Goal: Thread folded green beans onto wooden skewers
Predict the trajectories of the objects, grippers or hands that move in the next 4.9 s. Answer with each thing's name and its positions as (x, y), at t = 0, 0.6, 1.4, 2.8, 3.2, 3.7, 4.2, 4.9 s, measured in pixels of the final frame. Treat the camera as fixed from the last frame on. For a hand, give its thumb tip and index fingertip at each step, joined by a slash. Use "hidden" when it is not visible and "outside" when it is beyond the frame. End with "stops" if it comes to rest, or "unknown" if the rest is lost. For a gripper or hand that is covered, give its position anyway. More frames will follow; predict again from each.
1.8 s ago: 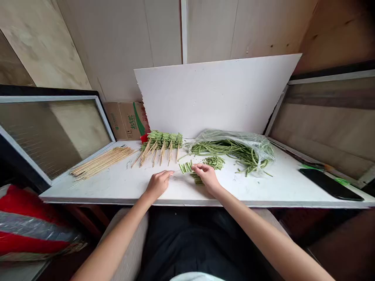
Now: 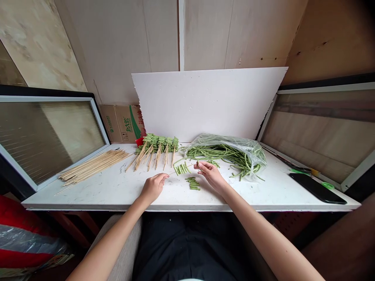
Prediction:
wooden skewer with green bean pieces: (178, 171) (178, 172) (178, 172) (177, 173) (177, 173) (176, 173) (171, 176) (177, 171)
short green bean piece: (197, 164) (196, 164) (195, 165) (193, 166) (192, 166) (191, 166) (186, 170) (194, 165)
right hand: (199, 164)/(196, 165) (199, 165)/(195, 165) (198, 166)/(195, 167) (195, 165)/(194, 170) (194, 166)/(193, 170) (193, 167)/(192, 168) (189, 170)/(188, 173) (195, 165)/(194, 168)

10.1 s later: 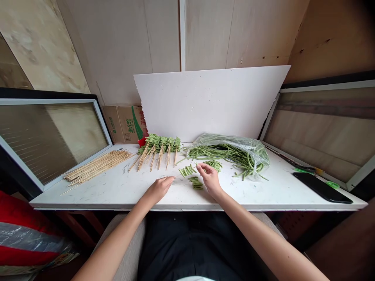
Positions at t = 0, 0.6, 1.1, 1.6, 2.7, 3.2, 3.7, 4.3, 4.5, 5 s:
short green bean piece: (196, 166) (192, 168) (192, 168) (187, 162) hidden hidden hidden hidden hidden hidden
short green bean piece: hidden hidden hidden (195, 178) (198, 164) stops
right hand: (198, 165)/(197, 167) (192, 169)/(193, 171) (192, 169)/(194, 172) (197, 176)/(196, 178) (200, 164)/(197, 166) stops

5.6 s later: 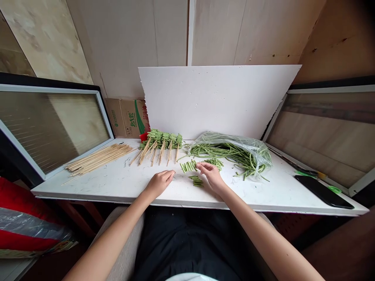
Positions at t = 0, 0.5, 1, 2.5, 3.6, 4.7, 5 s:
short green bean piece: hidden hidden (194, 177) (199, 162) stops
right hand: (198, 165)/(197, 167) (196, 174)/(193, 173) (194, 175)/(192, 178) (202, 162)/(199, 164) stops

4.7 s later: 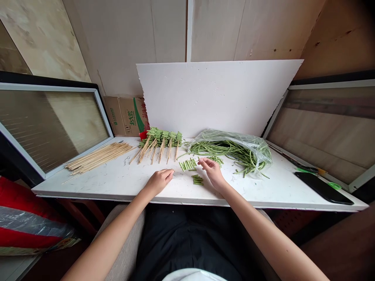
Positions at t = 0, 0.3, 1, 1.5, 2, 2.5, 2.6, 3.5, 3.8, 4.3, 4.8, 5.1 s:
right hand: (200, 159)/(199, 163) (200, 160)/(198, 163) (200, 161)/(197, 162) (199, 161)/(197, 165) (197, 162)/(196, 162) (194, 165)/(195, 169) (194, 165)/(195, 169) (195, 164)/(195, 165) (201, 159)/(199, 161) stops

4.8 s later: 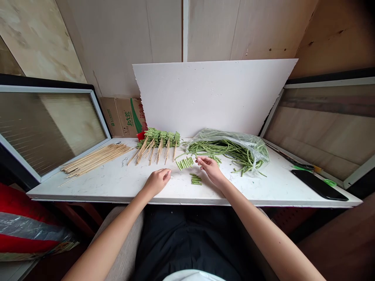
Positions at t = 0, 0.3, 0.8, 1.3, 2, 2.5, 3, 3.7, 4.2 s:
right hand: (198, 159)/(196, 160) (198, 159)/(196, 160) (198, 159)/(196, 161) (198, 160)/(196, 161) (198, 159)/(196, 160) (197, 160)/(196, 163) (200, 159)/(195, 159) (191, 174)/(193, 176) (195, 173)/(196, 175)

